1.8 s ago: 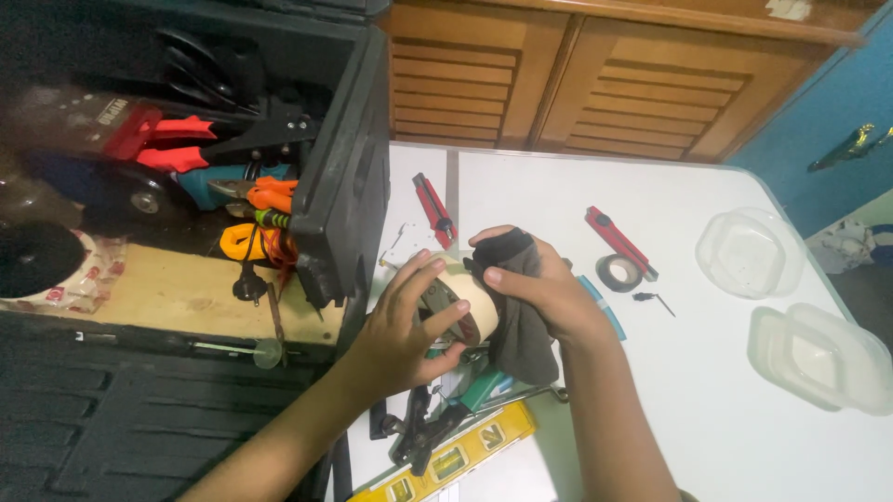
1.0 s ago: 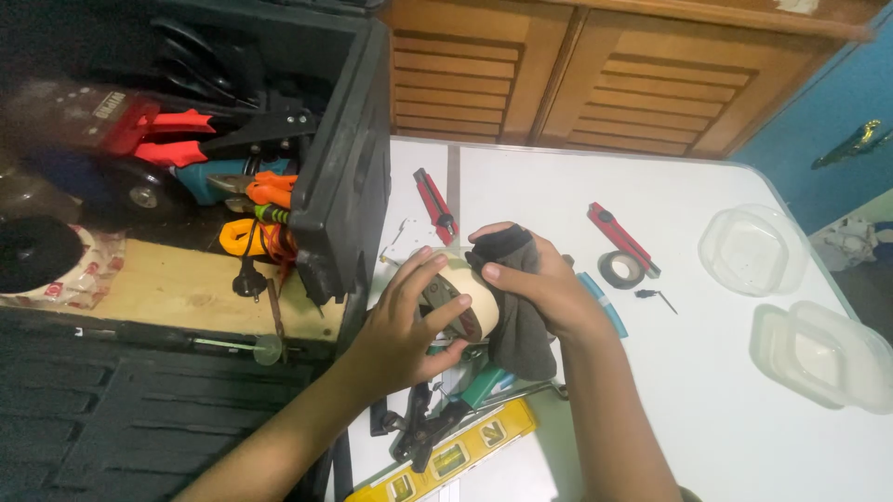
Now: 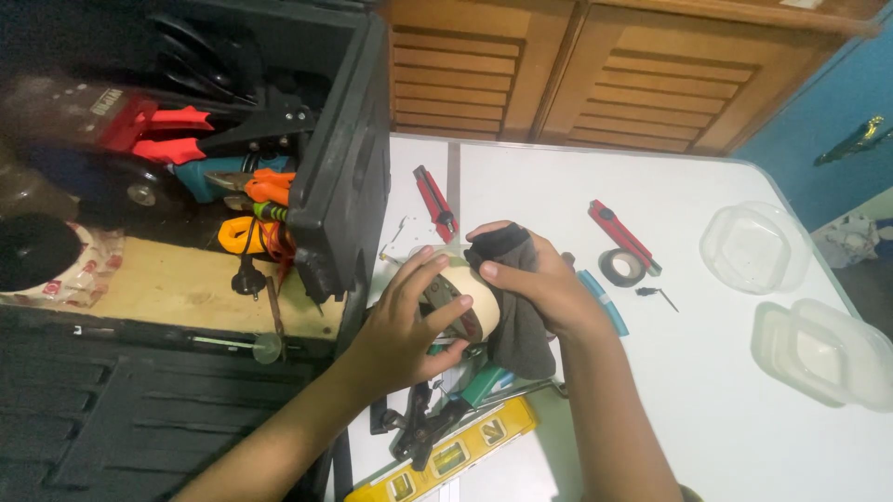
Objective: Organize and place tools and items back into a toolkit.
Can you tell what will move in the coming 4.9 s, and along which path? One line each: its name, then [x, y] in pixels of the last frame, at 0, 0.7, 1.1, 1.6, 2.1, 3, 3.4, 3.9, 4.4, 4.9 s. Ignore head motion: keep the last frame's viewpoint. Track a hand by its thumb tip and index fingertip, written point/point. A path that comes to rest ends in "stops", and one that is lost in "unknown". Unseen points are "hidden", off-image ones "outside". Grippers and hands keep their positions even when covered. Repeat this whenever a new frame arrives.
beige masking tape roll: [459, 298] [442, 288] [442, 288] [442, 289] [441, 289] [421, 280] stops
dark gray cloth: [516, 305] [503, 327] [506, 327] [506, 327] [505, 327] [496, 322] stops
left hand: [464, 344]/[466, 300] [453, 335]/[415, 261] [454, 333]/[412, 252] [457, 336]/[412, 249] [456, 336]/[413, 247] [422, 310]/[397, 238] [421, 307]/[404, 240] [417, 303]/[402, 239] stops
right hand: [484, 270]/[475, 240] [471, 298]/[455, 259] [468, 300]/[454, 261] [468, 293]/[454, 261] [468, 291]/[453, 260] [459, 324]/[444, 272] [455, 322]/[441, 273] [453, 320]/[440, 273] stops

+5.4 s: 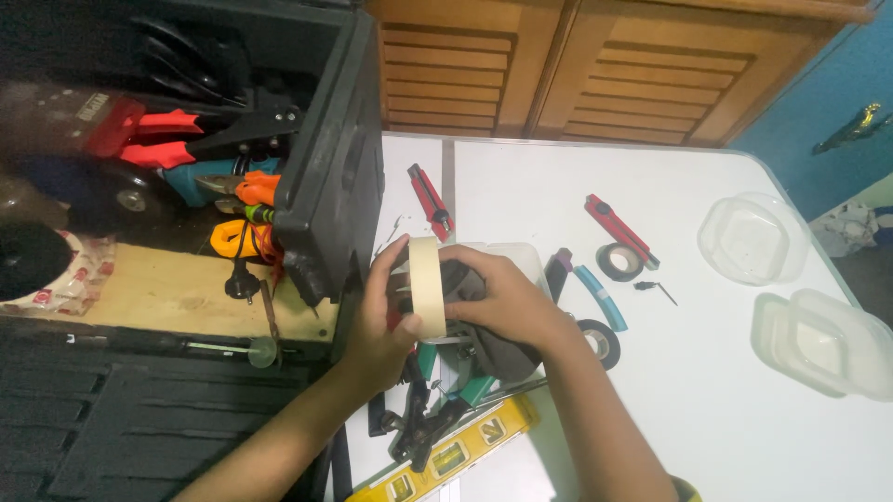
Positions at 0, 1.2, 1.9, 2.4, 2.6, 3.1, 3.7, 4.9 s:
beige masking tape roll: [423, 287] [420, 287] [430, 295] [498, 318] [513, 332] [507, 347] [446, 345] [89, 311]
dark gray cloth: [494, 335] [486, 330] [510, 343] [596, 370] [612, 374] [588, 407] [559, 343] [252, 416]
left hand: [417, 315]/[403, 241] [414, 312]/[403, 240] [439, 338]/[413, 247] [510, 386]/[541, 307] [531, 381]/[566, 356] [519, 394]/[558, 375] [448, 350]/[472, 297] [35, 380]/outside
right hand: [442, 314]/[431, 262] [451, 316]/[435, 260] [466, 329]/[439, 277] [555, 341]/[521, 299] [572, 319]/[548, 298] [551, 337]/[534, 324] [541, 359]/[539, 310] [215, 367]/[221, 349]

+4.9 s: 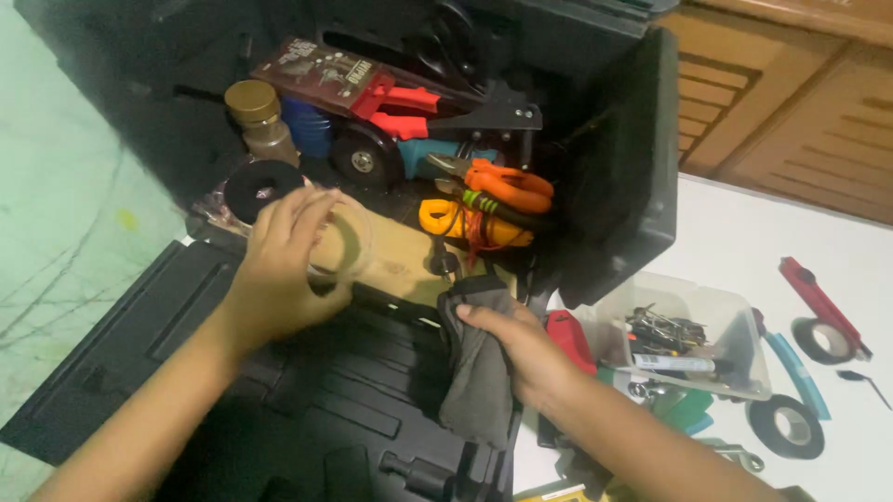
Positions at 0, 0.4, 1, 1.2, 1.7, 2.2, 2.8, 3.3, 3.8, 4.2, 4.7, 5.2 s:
beige masking tape roll: [336, 240] [272, 189] [269, 173] [269, 173] [269, 173] hidden hidden hidden hidden hidden hidden hidden
dark gray cloth: [479, 363] [445, 355] [471, 373] [511, 389] [705, 424] [802, 388] [779, 379] [778, 372] [798, 365] [797, 335] [791, 335] [794, 329]
clear plastic tub of nails and small parts: [677, 337] [677, 337] [677, 337] [677, 337] [677, 337] [677, 337] [690, 315] [687, 304] [721, 290] [708, 278] stops
left hand: [345, 280]/[334, 194] [274, 215]/[232, 140] [351, 281]/[352, 245] [427, 351]/[441, 325] [597, 397]/[636, 377] [665, 375]/[712, 341] [666, 365]/[643, 252] [666, 342]/[631, 270] [675, 337]/[694, 262] [658, 343]/[692, 254] [650, 290]/[654, 292] [660, 286]/[667, 290]
right hand: [465, 311]/[456, 298] [430, 305]/[423, 298] [455, 320]/[449, 308] [495, 336]/[481, 326] [694, 374]/[669, 344] [836, 355]/[853, 336] [789, 343]/[802, 323] [805, 375]/[815, 306] [789, 331]/[818, 298] [778, 314]/[783, 273] [762, 324]/[756, 265] [769, 322]/[764, 263]

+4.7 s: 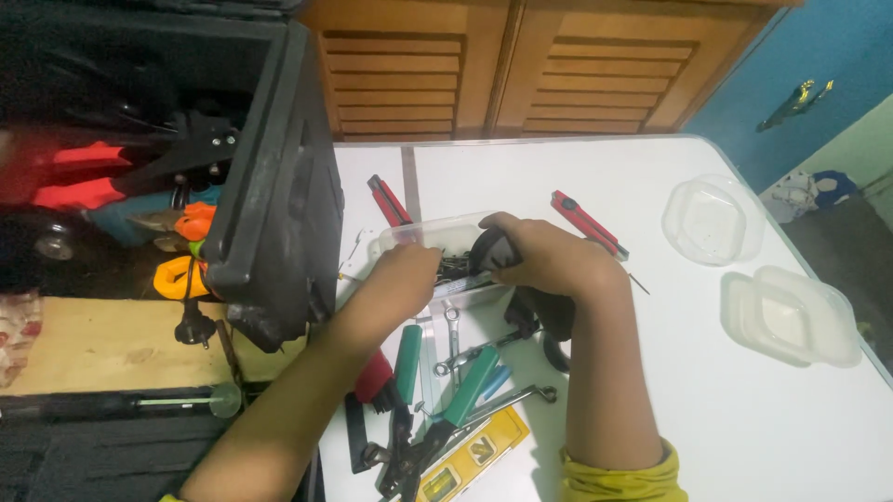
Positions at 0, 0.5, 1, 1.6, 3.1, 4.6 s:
dark gray cloth: [523, 282] [519, 278] [520, 279] [520, 280] [515, 278] [528, 184]
white marker with black cap: [455, 286] [455, 286] [455, 286] [455, 286] [461, 280] [490, 214]
left hand: [422, 272]/[429, 271] [428, 266]/[437, 267] [426, 266]/[434, 265] [422, 269]/[432, 269] [454, 272]/[439, 263] [476, 229]/[474, 255]
right hand: [499, 281]/[483, 226] [498, 280]/[485, 224] [499, 280]/[489, 221] [497, 281]/[489, 222] [494, 281]/[487, 224] [510, 172]/[541, 124]

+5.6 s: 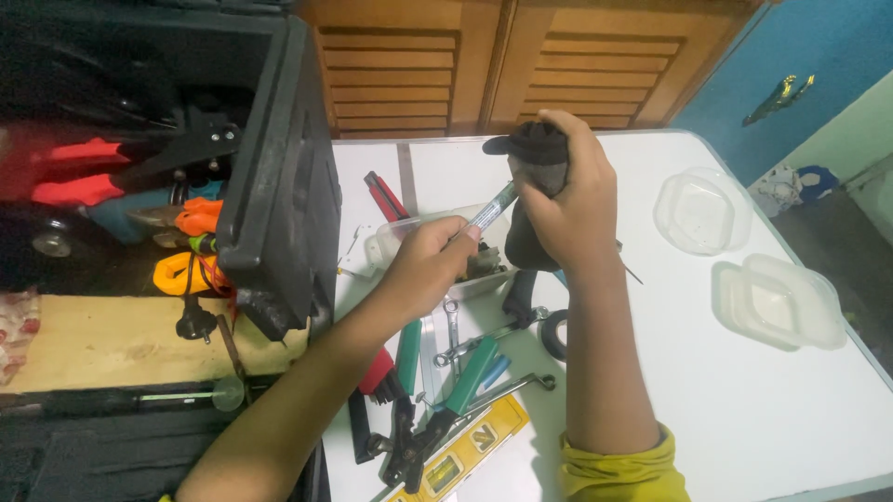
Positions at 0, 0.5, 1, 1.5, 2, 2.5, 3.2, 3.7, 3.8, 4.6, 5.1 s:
dark gray cloth: [534, 179] [526, 192] [508, 219] [496, 219] [477, 191] [467, 184] [444, 197] [438, 194] [442, 194] [497, 176] [538, 174]
white marker with black cap: [491, 211] [511, 214] [498, 213] [467, 216] [449, 219] hidden hidden hidden hidden [463, 213] [459, 217]
left hand: [477, 232]/[474, 259] [481, 239]/[482, 233] [474, 232]/[465, 222] [465, 229]/[454, 195] [470, 218]/[461, 180] [451, 200]/[459, 178] [421, 179]/[445, 182] [432, 184]/[424, 172] [432, 189]/[417, 167] [472, 229]/[455, 196] [416, 250]/[446, 209]
right hand: [514, 166]/[542, 117] [580, 133]/[538, 126] [521, 156]/[504, 149] [477, 186]/[483, 151] [456, 188]/[485, 136] [483, 211]/[484, 116] [434, 240]/[433, 167] [439, 215]/[429, 165] [438, 208]/[441, 156] [494, 202]/[494, 138] [525, 192]/[537, 128]

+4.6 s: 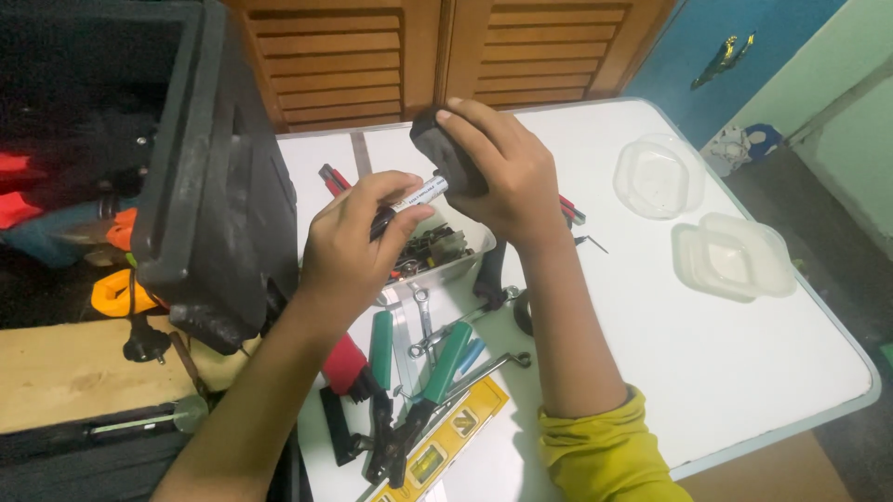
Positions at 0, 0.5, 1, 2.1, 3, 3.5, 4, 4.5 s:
dark gray cloth: [449, 156] [494, 150] [485, 156] [481, 167] [414, 254] [439, 233] stops
clear plastic tub of nails and small parts: [430, 251] [430, 251] [430, 251] [412, 243] [382, 262] [388, 263] stops
white marker with black cap: [417, 198] [418, 203] [427, 257] hidden hidden hidden hidden hidden
left hand: [428, 213]/[406, 181] [377, 240]/[404, 195] [408, 254]/[416, 233] [422, 264]/[429, 253] [396, 258]/[405, 248] [410, 241]/[395, 256] [410, 243]/[403, 255] [408, 248]/[397, 260]
right hand: [450, 184]/[441, 117] [483, 171]/[487, 103] [467, 180]/[471, 108] [460, 190]/[463, 116] [421, 275]/[407, 248] [440, 257]/[441, 214] stops

